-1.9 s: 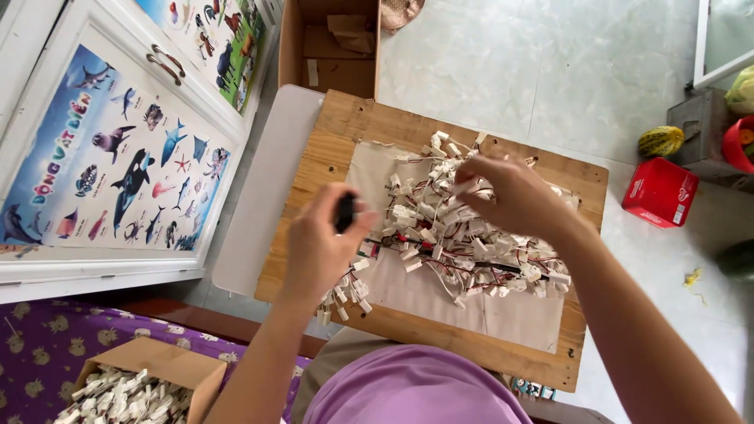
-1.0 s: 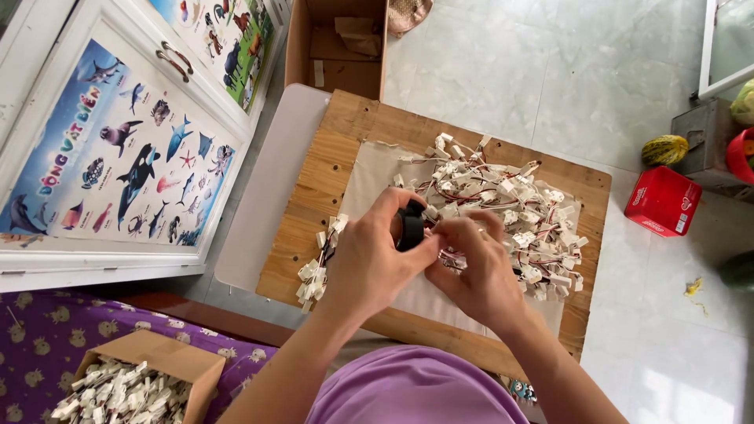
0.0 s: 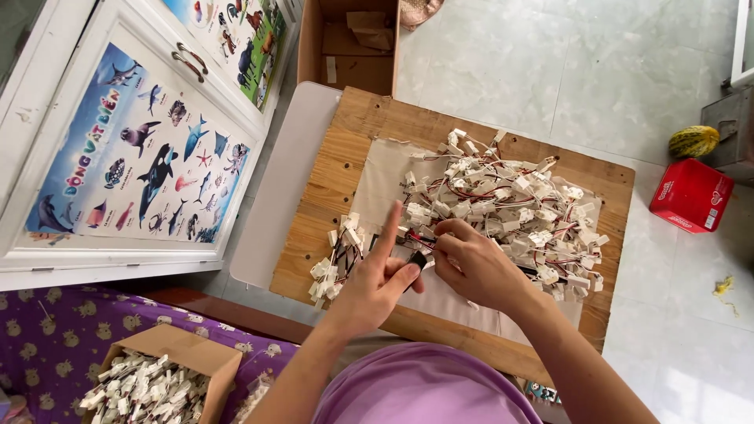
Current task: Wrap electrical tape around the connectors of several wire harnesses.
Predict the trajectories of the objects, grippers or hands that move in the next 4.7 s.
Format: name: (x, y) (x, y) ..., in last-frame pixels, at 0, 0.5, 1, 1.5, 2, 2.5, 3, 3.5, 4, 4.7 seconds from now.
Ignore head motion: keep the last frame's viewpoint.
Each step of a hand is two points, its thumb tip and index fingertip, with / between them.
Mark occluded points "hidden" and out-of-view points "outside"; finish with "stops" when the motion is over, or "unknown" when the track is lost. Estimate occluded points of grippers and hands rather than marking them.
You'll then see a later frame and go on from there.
black electrical tape roll: (415, 264) (420, 256) (421, 261) (433, 245) (454, 284) (451, 274) (420, 270) (416, 295) (390, 233) (332, 219)
wire harness with white connectors: (429, 244) (430, 245) (428, 246) (425, 262) (467, 268) (462, 252) (434, 254) (420, 277) (424, 251) hidden
left hand: (410, 261)/(401, 212) (422, 259)/(387, 198) (428, 245)/(391, 192) (395, 210)/(384, 174) (419, 265)/(401, 208) (444, 303)/(397, 204) (435, 267)/(432, 254) (427, 268)/(429, 267) (415, 238)/(402, 218) (356, 223)/(335, 203)
right hand: (437, 260)/(438, 255) (437, 262)/(438, 259) (432, 263)/(429, 256) (446, 285)/(446, 285) (487, 273)/(474, 273) (476, 257)/(462, 267) (443, 262)/(437, 248) (437, 270)/(429, 263) (423, 255)/(413, 251) (489, 201)/(485, 185)

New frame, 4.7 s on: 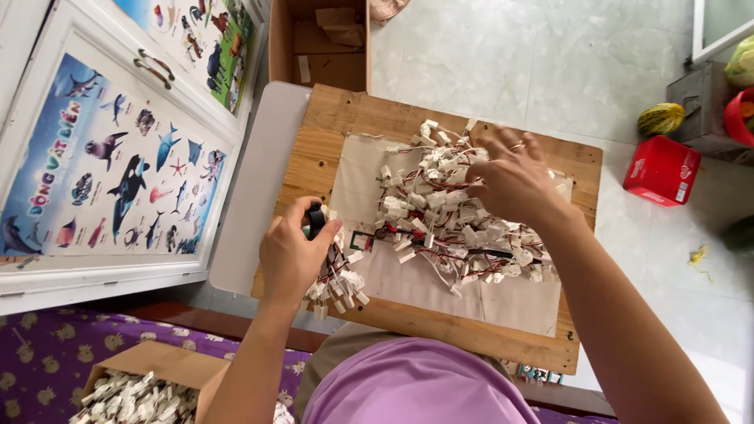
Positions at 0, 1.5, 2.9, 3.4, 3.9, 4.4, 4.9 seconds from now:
black electrical tape roll: (315, 221) (393, 259) (428, 261) (437, 263) (412, 270) (383, 275) (339, 229)
wire harness with white connectors: hidden (404, 234) (436, 240) (443, 240) (424, 252) (412, 249) (378, 251)
left hand: (339, 225)/(317, 205) (394, 260)/(359, 198) (392, 247)/(356, 200) (414, 282)/(382, 214) (425, 267)/(423, 230) (382, 254)/(393, 257) (368, 230)/(355, 215)
right hand: (470, 194)/(466, 178) (414, 248)/(414, 245) (449, 241)/(437, 245) (459, 245)/(446, 249) (428, 256)/(423, 242) (419, 257)/(412, 247) (401, 242)/(392, 240)

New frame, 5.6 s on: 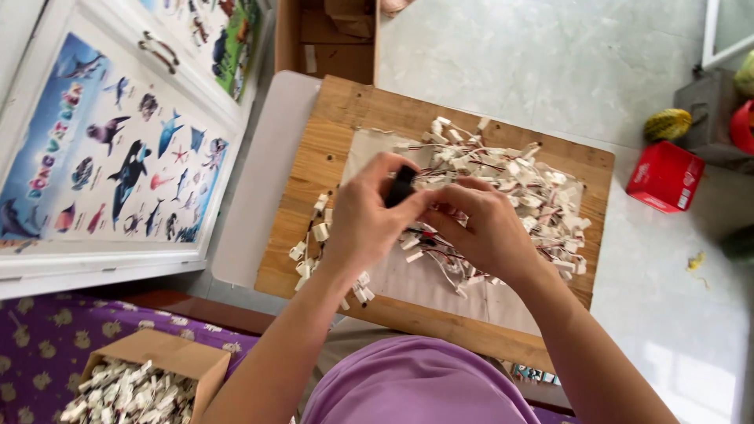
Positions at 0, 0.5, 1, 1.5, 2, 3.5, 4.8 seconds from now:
black electrical tape roll: (399, 186) (352, 218) (409, 241) (415, 240) (440, 224) (420, 234) (334, 219)
wire harness with white connectors: (432, 205) (408, 227) (420, 231) (422, 230) (436, 249) (436, 218) (366, 258)
left hand: (434, 195)/(415, 176) (375, 216)/(362, 207) (411, 240)/(370, 181) (418, 223)/(378, 175) (425, 210)/(374, 125) (435, 236)/(432, 217) (364, 216)/(351, 204)
right hand: (428, 213)/(432, 209) (419, 237)/(420, 233) (424, 241)/(424, 239) (426, 250)/(420, 240) (439, 261)/(431, 257) (441, 226)/(439, 211) (450, 228)/(430, 209)

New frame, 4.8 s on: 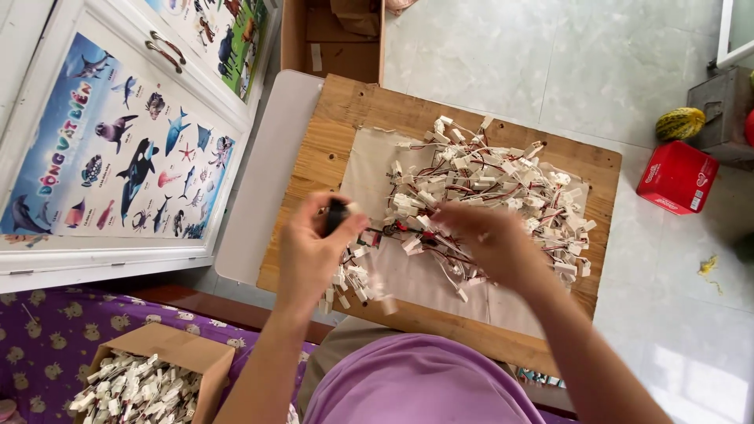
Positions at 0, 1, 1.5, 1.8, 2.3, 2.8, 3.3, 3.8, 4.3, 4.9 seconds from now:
black electrical tape roll: (335, 218) (370, 195) (353, 208) (349, 216) (413, 248) (414, 252) (436, 226) (434, 238) (431, 242) (411, 257)
wire harness with white connectors: hidden (431, 213) (404, 224) (408, 226) (424, 233) (422, 234) (438, 250) (430, 264) (439, 247) (428, 244)
left hand: (365, 215)/(352, 203) (401, 197)/(391, 185) (378, 211)/(371, 199) (370, 222)/(364, 199) (417, 238)/(374, 182) (417, 229)/(378, 183) (435, 214)/(381, 123) (386, 195)/(386, 142) (422, 255)/(375, 191) (427, 254)/(422, 250)
right hand: (451, 227)/(431, 208) (448, 237)/(438, 206) (412, 227)/(410, 222) (423, 233)/(426, 226) (426, 241)/(423, 235) (426, 247)/(424, 238) (441, 261)/(430, 248) (438, 276)/(433, 275) (451, 259)/(439, 261) (439, 247)/(435, 235)

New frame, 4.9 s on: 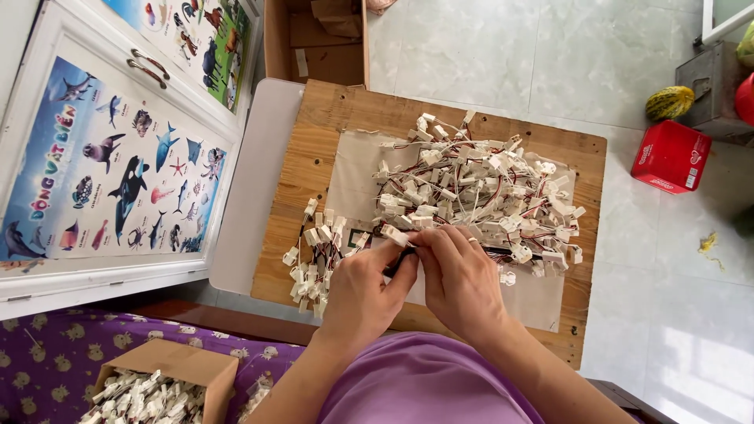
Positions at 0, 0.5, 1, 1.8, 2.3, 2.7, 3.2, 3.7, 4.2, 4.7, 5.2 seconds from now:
black electrical tape roll: (397, 260) (378, 243) (328, 225) (348, 209) (375, 240) (397, 246) (401, 237) (424, 258) (421, 262) (395, 272) (364, 247)
wire harness with white connectors: (412, 246) (413, 247) (367, 254) hidden hidden hidden hidden hidden hidden hidden hidden
wire harness with white connectors: hidden hidden hidden (394, 217) (402, 233) (406, 233) (409, 235) (434, 238) (431, 243) (413, 249) (415, 248)
left hand: (412, 256)/(408, 252) (386, 243)/(392, 238) (354, 226)/(341, 209) (373, 213)/(362, 198) (380, 249)/(360, 206) (401, 239)/(355, 182) (362, 206)/(347, 172) (393, 256)/(362, 197) (415, 284)/(373, 210) (409, 259)/(405, 253) (372, 236)/(381, 234)
right hand: (423, 248)/(419, 237) (423, 247)/(411, 236) (379, 257)/(361, 244) (403, 226)/(399, 219) (414, 240)/(410, 236) (413, 245)/(408, 239) (419, 248)/(414, 245) (448, 238)/(435, 238) (447, 243)/(432, 246) (419, 257)/(416, 246) (425, 248)/(411, 246)

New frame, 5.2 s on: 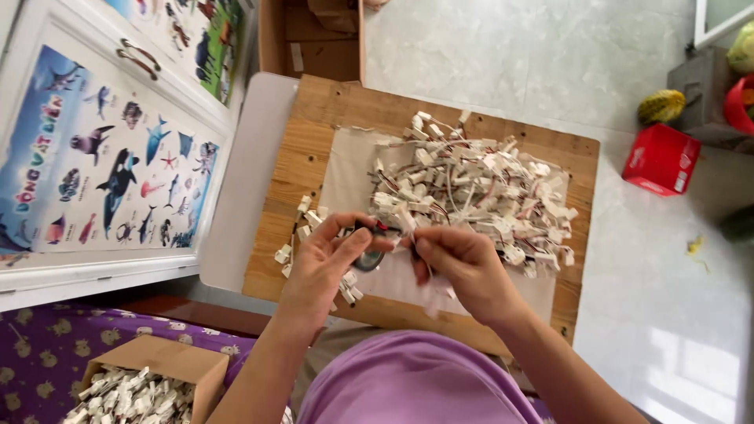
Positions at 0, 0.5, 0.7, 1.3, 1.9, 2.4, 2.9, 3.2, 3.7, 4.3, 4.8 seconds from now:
black electrical tape roll: (365, 246) (367, 227) (311, 226) (372, 203) (332, 222) (396, 250) (402, 239) (419, 228) (412, 252) (406, 261) (393, 292)
wire harness with white connectors: (416, 247) (401, 261) (357, 260) hidden hidden hidden hidden hidden hidden hidden hidden
wire harness with white connectors: hidden hidden hidden (419, 219) (394, 230) (405, 234) (412, 232) (415, 253) (406, 274) (418, 252) (402, 268)
left hand: (373, 236)/(382, 234) (396, 235)/(380, 210) (346, 224)/(325, 208) (408, 209)/(388, 189) (352, 225)/(342, 212) (402, 243)/(359, 187) (379, 216)/(345, 185) (384, 192)/(352, 131) (337, 197)/(369, 169) (415, 265)/(414, 222) (408, 259)/(406, 282)
right hand: (425, 248)/(412, 245) (394, 261)/(377, 262) (431, 243)/(414, 218) (428, 228)/(427, 212) (407, 239)/(411, 235) (413, 244)/(409, 242) (418, 241)/(414, 235) (425, 265)/(427, 268) (422, 288)/(416, 301) (427, 257)/(430, 233) (418, 265)/(413, 255)

